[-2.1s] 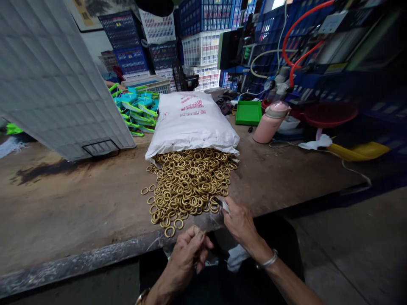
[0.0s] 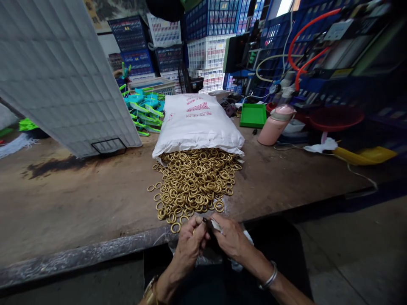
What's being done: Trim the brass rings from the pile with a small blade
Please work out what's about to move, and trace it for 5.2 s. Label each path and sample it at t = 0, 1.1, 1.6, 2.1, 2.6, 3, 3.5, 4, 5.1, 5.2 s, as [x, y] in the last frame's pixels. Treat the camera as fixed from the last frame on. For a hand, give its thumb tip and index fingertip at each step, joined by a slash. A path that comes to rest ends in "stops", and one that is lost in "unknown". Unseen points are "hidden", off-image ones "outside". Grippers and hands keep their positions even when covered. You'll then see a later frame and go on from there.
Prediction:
small blade with white handle: [213, 224] [221, 202] [217, 219] [216, 216] [212, 224] [211, 225] [224, 213] [220, 206] [219, 217] [219, 216]
brass ring: hidden hidden [206, 217] [204, 219] [203, 222] [199, 223] [220, 248] hidden hidden hidden
left hand: [207, 221]/[206, 231] [202, 224]/[207, 232] [206, 218]/[206, 219] [205, 220]/[206, 230] [204, 219]/[204, 228] [205, 222]/[203, 229] [221, 247]/[218, 258] [219, 249]/[223, 245] [210, 224]/[210, 231] [209, 224]/[211, 233]
right hand: [215, 226]/[212, 230] [225, 204]/[223, 203] [207, 218]/[210, 227] [205, 215]/[209, 226] [213, 226]/[210, 231] [217, 229]/[211, 228] [228, 216]/[223, 214] [221, 209]/[221, 206] [209, 219]/[213, 227] [210, 218]/[213, 229]

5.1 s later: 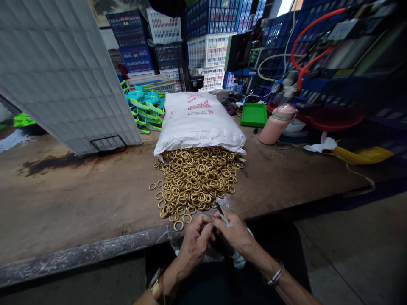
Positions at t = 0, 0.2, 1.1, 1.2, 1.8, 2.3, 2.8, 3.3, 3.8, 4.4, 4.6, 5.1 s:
small blade with white handle: [223, 215] [222, 214] [202, 225] [192, 225] [186, 222] [207, 219] [214, 217] [217, 219] [206, 228] [188, 227] [178, 228] [185, 221]
bunch of brass rings: hidden hidden hidden hidden [170, 252] hidden hidden hidden hidden [151, 257] [140, 255] [157, 250]
brass ring: hidden hidden hidden hidden hidden [196, 223] [202, 224] [203, 226] [197, 225] [154, 235] [142, 236] hidden
left hand: [213, 222]/[213, 229] [213, 222]/[214, 231] [193, 243]/[196, 253] [184, 244]/[186, 251] [175, 231]/[178, 236] [195, 223]/[195, 231] [201, 224]/[203, 230] [201, 225]/[202, 237] [200, 224]/[197, 232] [155, 233]/[159, 239] [141, 233]/[144, 234] [160, 227]/[163, 230]
right hand: [212, 217]/[216, 225] [213, 215]/[216, 227] [209, 226]/[202, 224] [200, 228]/[192, 219] [193, 223]/[190, 213] [198, 218]/[201, 224] [202, 220]/[206, 226] [207, 218]/[209, 227] [213, 232]/[205, 232] [197, 231]/[190, 225] [186, 228]/[182, 221] [189, 223]/[185, 220]

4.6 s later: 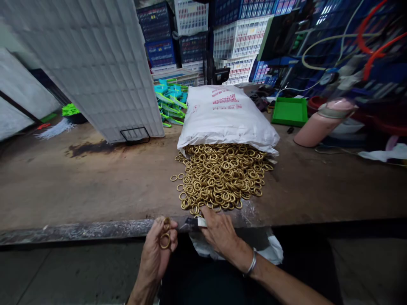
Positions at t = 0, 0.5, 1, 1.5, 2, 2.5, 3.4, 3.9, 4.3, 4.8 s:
small blade with white handle: [198, 222] [206, 216] [222, 216] [227, 216] [215, 224] [208, 221] [221, 206] [229, 211] stops
bunch of brass rings: [165, 240] [180, 238] hidden hidden hidden hidden [197, 234] hidden hidden hidden
brass ring: hidden hidden [212, 219] [213, 220] [209, 219] [202, 229] hidden hidden hidden hidden
left hand: [166, 220]/[168, 221] [184, 218]/[186, 221] [214, 221]/[215, 229] [212, 219]/[212, 228] [211, 219]/[210, 228] [198, 230]/[200, 240] [201, 215]/[203, 212] [212, 212]/[213, 218] [215, 213]/[213, 223] [220, 214]/[219, 223]
right hand: [206, 223]/[202, 216] [210, 219]/[205, 215] [213, 213]/[216, 223] [218, 212]/[218, 221] [224, 229]/[215, 224] [219, 228]/[210, 220] [211, 204]/[210, 211] [214, 213]/[216, 221] [221, 209]/[219, 211] [221, 210]/[218, 218]

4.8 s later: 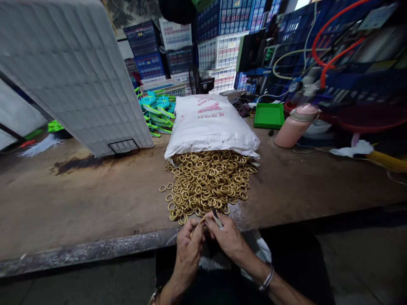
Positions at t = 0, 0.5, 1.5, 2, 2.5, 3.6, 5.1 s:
small blade with white handle: [218, 220] [216, 222] [218, 211] [212, 202] [215, 208] [217, 213] [216, 216]
bunch of brass rings: hidden hidden [197, 251] [191, 244] hidden hidden hidden
left hand: [205, 223]/[205, 232] [205, 225]/[208, 240] [199, 228]/[204, 238] [192, 223]/[196, 231] [201, 214]/[202, 214] [200, 216]/[201, 224] [204, 219]/[205, 230]
right hand: [206, 218]/[205, 227] [207, 220]/[210, 231] [226, 216]/[219, 211] [219, 204]/[215, 202] [222, 213]/[214, 209] [207, 212]/[210, 224] [207, 214]/[209, 222]

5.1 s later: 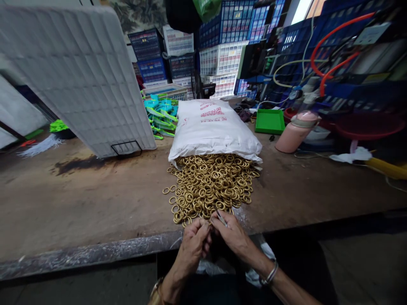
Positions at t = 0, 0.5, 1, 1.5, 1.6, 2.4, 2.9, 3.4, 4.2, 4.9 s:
small blade with white handle: [221, 219] [213, 226] [223, 219] [216, 226] [223, 221] [217, 223] [228, 222] [222, 222] [222, 220] [217, 228]
brass ring: [209, 224] [205, 223] [213, 231] [208, 230] [214, 235] hidden hidden hidden hidden hidden
left hand: [209, 222]/[210, 233] [209, 221]/[206, 230] [212, 231]/[211, 244] [211, 231]/[209, 241] [214, 235]/[212, 247] [201, 226]/[204, 237] [205, 219]/[205, 214] [210, 223]/[212, 231] [208, 222]/[209, 234] [206, 220]/[207, 230]
right hand: [212, 217]/[214, 225] [222, 232]/[213, 229] [228, 225]/[221, 221] [227, 234]/[217, 228] [230, 229]/[222, 224] [227, 227]/[216, 220] [218, 217]/[217, 224] [212, 219]/[218, 229] [213, 215]/[216, 225] [222, 231]/[215, 231]

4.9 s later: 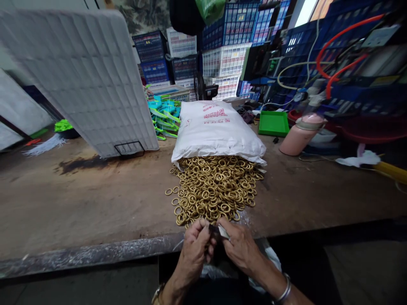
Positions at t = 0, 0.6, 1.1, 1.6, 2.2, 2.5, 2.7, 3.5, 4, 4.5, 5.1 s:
small blade with white handle: [220, 231] [218, 231] [218, 230] [221, 229] [218, 231] [226, 226] [241, 219] [233, 218] [236, 212] [228, 215] [224, 216]
bunch of brass rings: hidden hidden hidden hidden hidden [202, 255] [198, 247] [205, 247] hidden hidden hidden
brass ring: hidden hidden hidden hidden hidden hidden hidden hidden [226, 226] [216, 215] [215, 212]
left hand: [210, 223]/[210, 233] [211, 226]/[211, 231] [210, 227]/[210, 235] [211, 228]/[212, 236] [212, 231]/[210, 243] [205, 231]/[206, 243] [203, 226]/[205, 236] [211, 223]/[209, 230] [218, 218]/[218, 219] unknown
right hand: [225, 234]/[218, 234] [225, 235]/[218, 234] [229, 235]/[219, 230] [229, 236]/[220, 232] [227, 239]/[217, 234] [235, 233]/[226, 229] [239, 222]/[235, 222] [233, 218]/[230, 219] [233, 210]/[232, 214] [226, 215]/[224, 217] [224, 216]/[222, 218]

